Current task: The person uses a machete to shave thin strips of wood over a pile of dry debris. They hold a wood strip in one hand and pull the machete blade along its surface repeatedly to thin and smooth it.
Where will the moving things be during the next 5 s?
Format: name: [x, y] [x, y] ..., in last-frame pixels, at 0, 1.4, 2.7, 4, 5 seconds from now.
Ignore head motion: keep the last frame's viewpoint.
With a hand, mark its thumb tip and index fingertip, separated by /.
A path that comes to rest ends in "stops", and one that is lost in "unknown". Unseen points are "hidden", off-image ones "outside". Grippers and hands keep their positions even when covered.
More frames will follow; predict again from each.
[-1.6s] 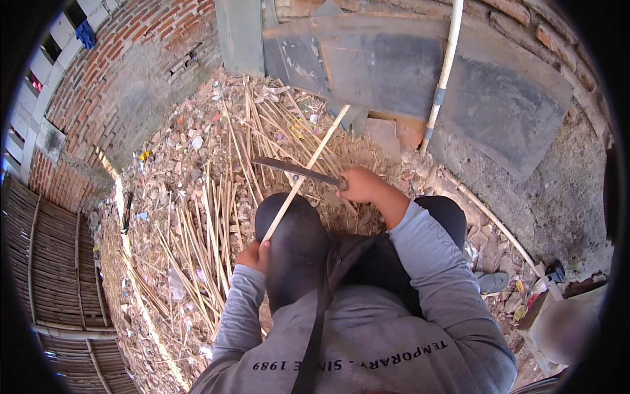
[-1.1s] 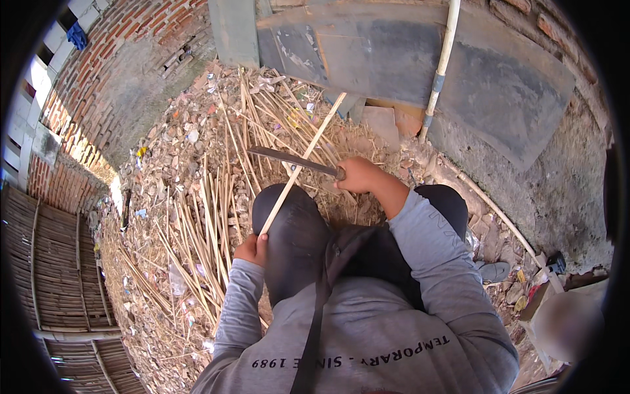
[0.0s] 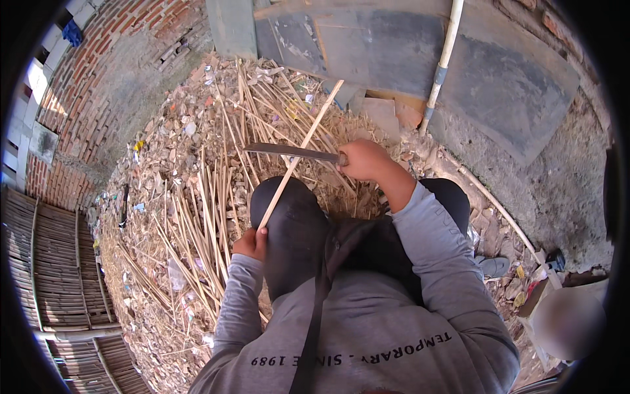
machete: [297, 152] [299, 165] [305, 153] [300, 152] [295, 151]
right hand: [341, 168]/[345, 159] [342, 182]/[344, 171] [343, 177]/[347, 167] [336, 179]/[342, 169] [334, 180]/[338, 168]

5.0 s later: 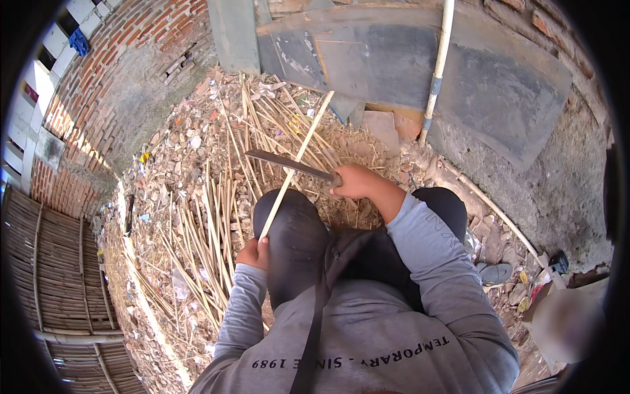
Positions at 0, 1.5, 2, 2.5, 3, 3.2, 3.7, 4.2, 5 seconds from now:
machete: [295, 165] [296, 181] [311, 160] [308, 161] [295, 180] [295, 159] [278, 189] [274, 198] [294, 177]
long thin wood strip: [283, 191] [288, 200] [290, 199] [291, 195] [286, 199] [285, 199] [275, 210] [267, 223] [298, 196]
left hand: [265, 238]/[260, 251] [270, 240]/[260, 250] [270, 239]/[263, 249] [268, 240]/[264, 249] [264, 242]/[259, 251] [260, 242]/[257, 252] [255, 255]/[242, 260] [249, 275]/[239, 279] [273, 242]/[271, 250]
right hand: [333, 192]/[337, 181] [340, 194]/[341, 183] [346, 186]/[348, 172] [350, 174]/[351, 160] [344, 175]/[340, 165] [342, 168]/[340, 158] [327, 189]/[323, 181] [325, 191]/[320, 184] [342, 183]/[340, 172]

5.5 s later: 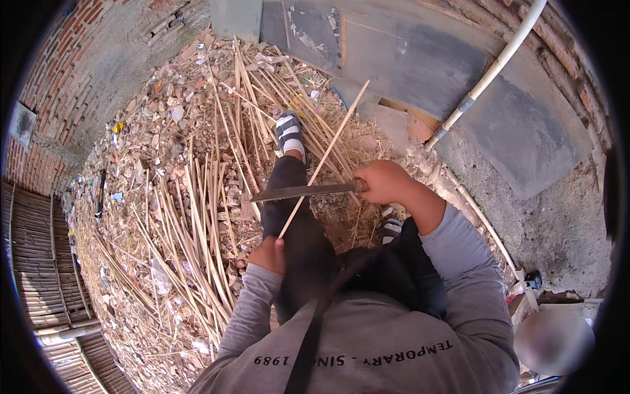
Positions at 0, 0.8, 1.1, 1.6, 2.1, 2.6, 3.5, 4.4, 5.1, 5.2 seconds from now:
machete: [310, 190] [312, 179] [312, 196] [313, 206] [312, 197] [314, 182] [327, 169] [309, 189] [323, 152] [310, 184]
long thin wood strip: [308, 187] [304, 212] [305, 213] [317, 217] stops
left hand: [280, 240]/[275, 247] [278, 267]/[272, 275] [278, 261]/[271, 270] [285, 260]/[278, 267] [286, 266]/[280, 272] [283, 263]/[277, 270] stops
right hand: [364, 194]/[361, 183] [366, 196]/[364, 184] [363, 202]/[364, 189] [362, 207]/[361, 196] [366, 204]/[364, 192] [365, 200]/[363, 191] [365, 189]/[366, 178] [358, 198]/[360, 186] [363, 183]/[365, 171] [358, 197]/[360, 184]

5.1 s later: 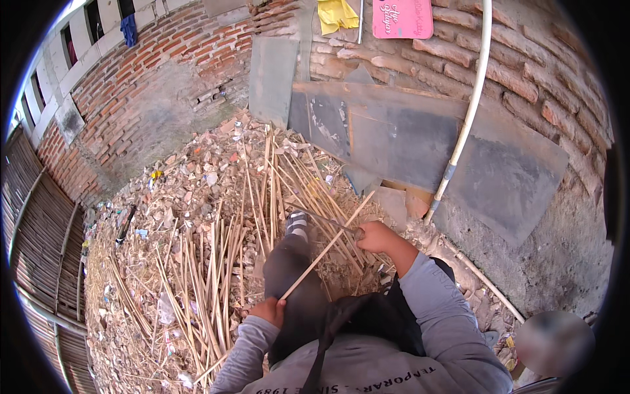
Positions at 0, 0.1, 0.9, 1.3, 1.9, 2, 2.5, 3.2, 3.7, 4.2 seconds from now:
machete: [326, 220] [313, 245] [331, 218] [317, 243] [323, 230] [323, 228] [323, 228] [319, 233] stops
right hand: [357, 246]/[360, 237] [352, 258]/[356, 248] [359, 244]/[363, 235] [357, 254]/[356, 246] [359, 246]/[360, 241] [360, 245]/[360, 239] [359, 245]/[360, 239] [356, 249]/[357, 243] stops

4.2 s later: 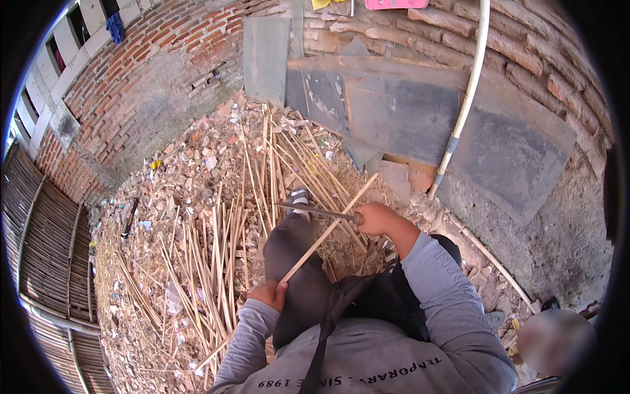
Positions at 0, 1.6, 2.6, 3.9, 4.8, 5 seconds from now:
machete: [320, 211] [320, 212] [319, 212] [329, 198] [321, 206] [311, 230]

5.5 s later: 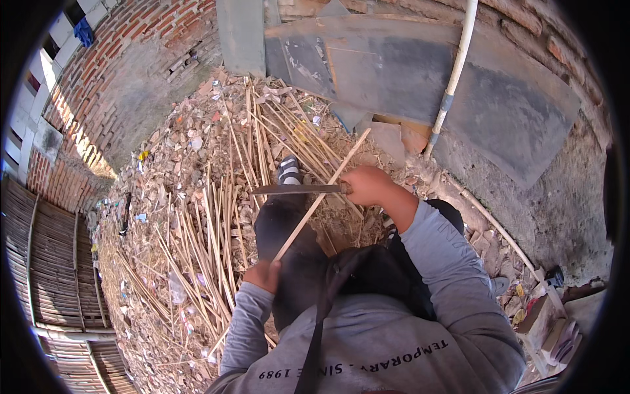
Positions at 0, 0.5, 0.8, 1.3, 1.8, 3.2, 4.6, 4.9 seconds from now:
machete: [302, 189] [318, 161] [304, 185] stops
right hand: [354, 194]/[347, 182] [359, 181]/[358, 171] [352, 194]/[346, 183] [350, 196]/[341, 181] [349, 197]/[341, 182] stops

